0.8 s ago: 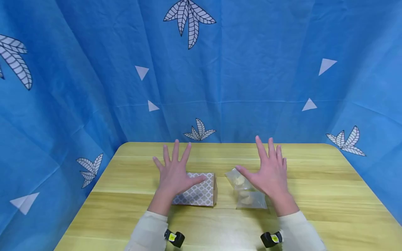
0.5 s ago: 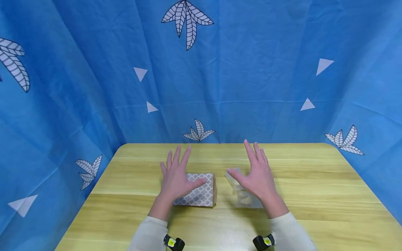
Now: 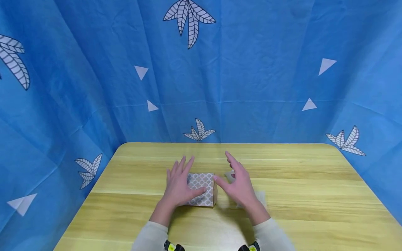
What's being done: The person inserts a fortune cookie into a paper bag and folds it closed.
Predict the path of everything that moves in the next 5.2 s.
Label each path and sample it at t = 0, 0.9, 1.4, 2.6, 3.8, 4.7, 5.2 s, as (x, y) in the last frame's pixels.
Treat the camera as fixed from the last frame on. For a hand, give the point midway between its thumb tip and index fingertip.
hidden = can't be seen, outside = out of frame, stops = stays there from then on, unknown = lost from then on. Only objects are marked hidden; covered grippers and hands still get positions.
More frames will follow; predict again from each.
right hand: (220, 163) (214, 184) (216, 188) (208, 191) (206, 189) (211, 186) (216, 185)

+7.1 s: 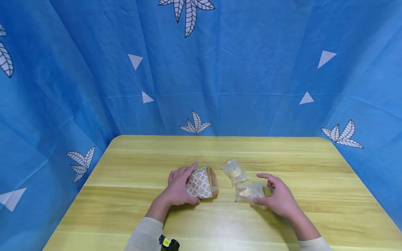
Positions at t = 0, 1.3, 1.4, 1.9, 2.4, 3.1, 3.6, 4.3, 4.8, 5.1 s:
wrapped fortune cookie: (249, 192) (248, 188) (248, 188) (248, 187) (247, 184) (229, 182) (224, 185) (222, 184) (216, 188) (215, 187)
right hand: (255, 186) (252, 189) (252, 189) (251, 191) (251, 187) (233, 184) (227, 186) (226, 186) (219, 188) (218, 185)

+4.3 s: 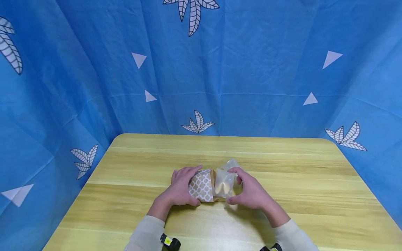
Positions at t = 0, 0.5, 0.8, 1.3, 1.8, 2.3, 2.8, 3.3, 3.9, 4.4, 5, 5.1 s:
wrapped fortune cookie: (224, 184) (218, 187) (217, 187) (216, 187) (215, 187) (214, 187) hidden hidden hidden hidden hidden hidden
right hand: (228, 186) (220, 188) (220, 185) (223, 187) (220, 187) (217, 186) (213, 185) (220, 179) (242, 174) (242, 182) (240, 175) (240, 173)

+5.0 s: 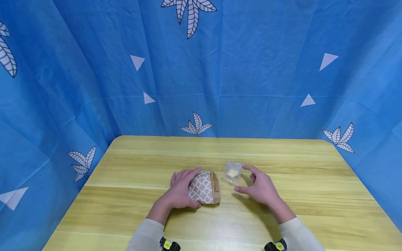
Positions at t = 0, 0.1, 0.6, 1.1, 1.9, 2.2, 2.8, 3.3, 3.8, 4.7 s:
wrapped fortune cookie: (232, 173) (233, 173) (233, 172) (233, 172) (235, 172) (234, 175) (229, 184) (226, 187) (223, 187) (219, 188)
right hand: (239, 177) (239, 174) (237, 172) (237, 174) (238, 174) (237, 176) (233, 184) (231, 187) (229, 187) (222, 187)

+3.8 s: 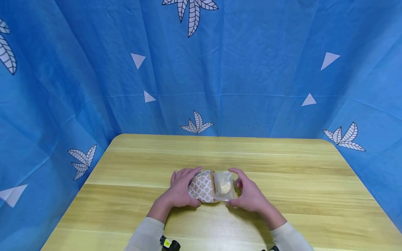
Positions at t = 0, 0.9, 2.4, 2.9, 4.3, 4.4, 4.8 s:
patterned paper bag: (199, 187) (199, 187) (198, 186) (199, 186) (199, 191) (198, 193) (197, 201)
wrapped fortune cookie: (224, 186) (219, 187) (215, 187) (214, 186) hidden hidden hidden
left hand: (203, 184) (202, 184) (203, 184) (203, 184) (206, 183) (205, 182) (199, 174)
right hand: (229, 186) (222, 186) (221, 186) (217, 185) (218, 182) (220, 181) (221, 183)

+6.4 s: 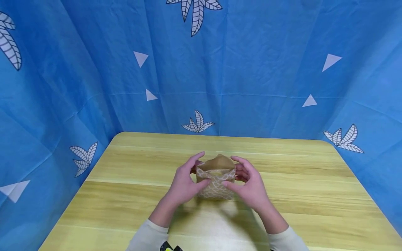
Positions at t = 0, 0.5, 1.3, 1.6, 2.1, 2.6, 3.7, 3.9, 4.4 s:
patterned paper bag: (215, 179) (217, 182) (217, 186) stops
left hand: (209, 166) (211, 167) (213, 168) (214, 169) (214, 171) (215, 173) (214, 176) (215, 176) (214, 172)
right hand: (228, 169) (228, 170) (226, 171) (225, 173) (223, 174) (223, 176) (223, 178) (224, 178) (226, 173)

